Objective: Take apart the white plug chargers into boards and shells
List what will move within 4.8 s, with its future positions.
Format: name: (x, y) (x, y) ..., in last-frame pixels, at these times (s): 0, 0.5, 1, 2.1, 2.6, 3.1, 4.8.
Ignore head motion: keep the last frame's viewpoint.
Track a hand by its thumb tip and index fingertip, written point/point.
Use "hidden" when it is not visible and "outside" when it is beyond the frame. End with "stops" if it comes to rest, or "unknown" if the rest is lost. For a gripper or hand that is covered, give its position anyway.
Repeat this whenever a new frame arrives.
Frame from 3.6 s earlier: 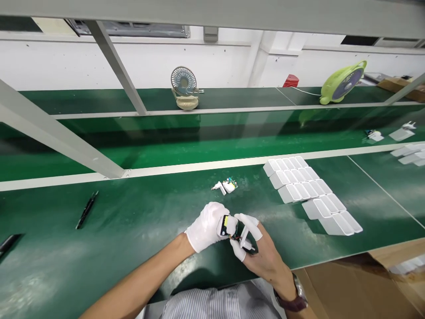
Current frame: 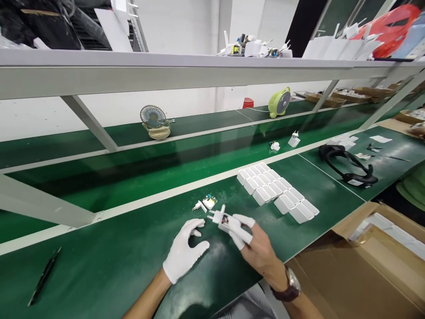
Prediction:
white charger shell: (228, 224) (230, 236) (230, 236) (223, 245) (223, 243) (210, 250) (199, 169)
circuit board with white plug cap: (220, 218) (220, 230) (220, 228) (213, 229) (209, 236) (204, 243) (199, 161)
circuit board with white plug cap: (275, 146) (275, 146) (275, 146) (275, 146) (275, 146) (275, 146) (224, 168)
left hand: (203, 242)/(204, 223) (205, 243)/(206, 224) (207, 243)/(208, 224) (218, 258)/(216, 232) (215, 259)/(212, 231) (217, 254)/(215, 239) (226, 166)/(220, 174)
right hand: (238, 236)/(230, 224) (234, 243)/(227, 233) (233, 244)/(228, 228) (225, 239)/(213, 243) (224, 239)/(208, 245) (223, 255)/(216, 238) unknown

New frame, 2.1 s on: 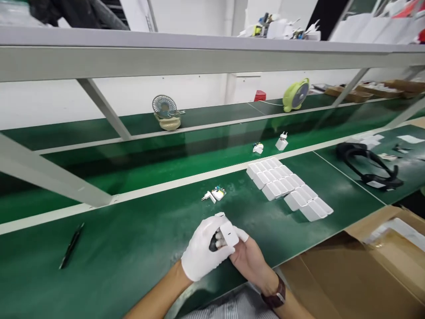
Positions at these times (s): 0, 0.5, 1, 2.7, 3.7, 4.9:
white charger shell: (229, 234) (229, 231) (217, 237) (208, 160) stops
circuit board with white plug cap: (220, 218) (216, 224) (211, 230) (208, 152) stops
circuit board with white plug cap: (258, 148) (258, 148) (258, 148) (239, 158) (257, 203) (228, 222)
white charger shell: hidden hidden hidden hidden (256, 181) (204, 231)
left hand: (227, 244)/(225, 220) (223, 245)/(221, 218) (226, 240)/(223, 226) (237, 157)/(230, 165) (258, 186)/(257, 187) (208, 242)/(207, 220)
right hand: (234, 227)/(221, 230) (233, 227)/(217, 231) (232, 242)/(226, 225) unknown

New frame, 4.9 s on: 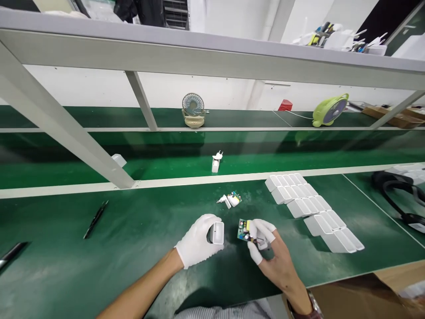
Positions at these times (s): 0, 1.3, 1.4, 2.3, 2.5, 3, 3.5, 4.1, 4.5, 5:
circuit board with white plug cap: (247, 230) (222, 237) (221, 237) (219, 237) (219, 235) (222, 233) (233, 234) (235, 221) (250, 217) (242, 230)
white charger shell: (217, 233) (205, 237) (204, 237) (203, 236) (203, 235) (212, 232) (244, 233) (249, 227) (262, 225) (255, 232)
left hand: (219, 245)/(221, 222) (218, 243)/(224, 222) (217, 243)/(224, 223) (220, 242)/(225, 223) (220, 242)/(225, 222) (222, 244)/(224, 221) (221, 239)/(228, 230) (224, 237)/(229, 227) (221, 242)/(224, 221) (227, 241)/(231, 228)
right hand: (255, 243)/(256, 222) (236, 249)/(234, 228) (236, 250)/(234, 229) (236, 249)/(233, 228) (237, 249)/(233, 228) (232, 245)/(229, 224) (248, 245)/(240, 232) (238, 248)/(231, 240) (250, 243)/(245, 231) (237, 254)/(231, 242)

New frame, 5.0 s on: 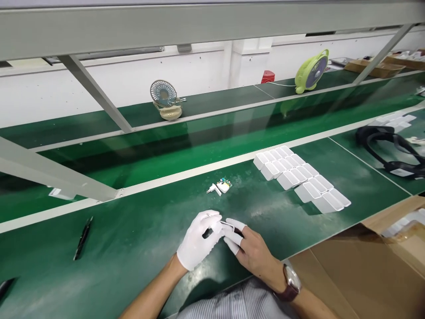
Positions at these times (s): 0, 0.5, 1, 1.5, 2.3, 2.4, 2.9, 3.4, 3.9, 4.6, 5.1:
circuit board with white plug cap: (218, 225) (228, 211) (209, 227) (205, 221) (206, 244) (193, 199) (164, 141) stops
white charger shell: (224, 229) (229, 230) (209, 239) (205, 234) (196, 236) (185, 198) (173, 144) stops
white charger shell: (305, 193) (305, 193) (305, 193) (305, 193) (305, 193) (305, 193) (305, 193) (305, 193) (310, 184) (197, 192) (198, 196)
left hand: (220, 230)/(221, 217) (221, 241)/(214, 208) (224, 242)/(222, 214) (222, 240)/(217, 212) (215, 222)/(208, 211) (201, 196)/(194, 190) (187, 166)/(185, 165) (255, 176)/(255, 178) (316, 207)/(319, 203) (201, 204)/(203, 200) (202, 209)/(188, 187)
right hand: (232, 240)/(224, 230) (233, 232)/(228, 216) (232, 229)/(222, 228) (231, 231)/(223, 223) (257, 239)/(250, 224) unknown

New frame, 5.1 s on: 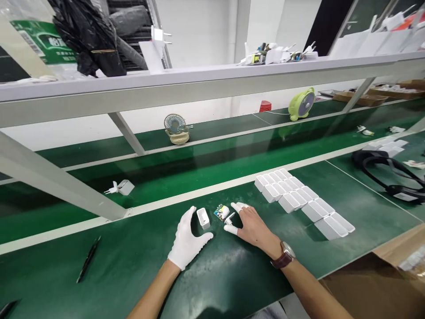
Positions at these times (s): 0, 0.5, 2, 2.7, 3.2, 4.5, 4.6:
circuit board with white plug cap: (223, 213) (223, 214) (216, 230) (217, 231) (217, 231) (212, 229) (209, 225)
white charger shell: (203, 217) (202, 220) (206, 231) stops
left hand: (206, 231)/(194, 207) (205, 229)/(193, 208) (210, 236)/(207, 217) (212, 237)/(209, 219) (213, 236)/(210, 218) (208, 233)/(206, 223) (208, 232)/(206, 223)
right hand: (228, 225)/(232, 204) (226, 221)/(229, 220) (226, 239)/(219, 220) (225, 240)/(217, 222) (225, 239)/(217, 223) (221, 239)/(212, 227) (221, 239)/(211, 230)

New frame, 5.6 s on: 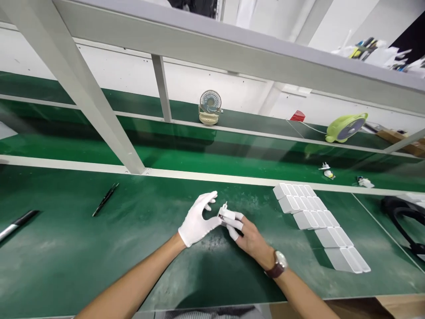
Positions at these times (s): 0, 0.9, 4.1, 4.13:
left hand: (219, 218)/(217, 196) (220, 214)/(222, 211) unknown
right hand: (233, 227)/(225, 217) (230, 229)/(227, 213) (221, 206)/(219, 197) (220, 206)/(219, 196)

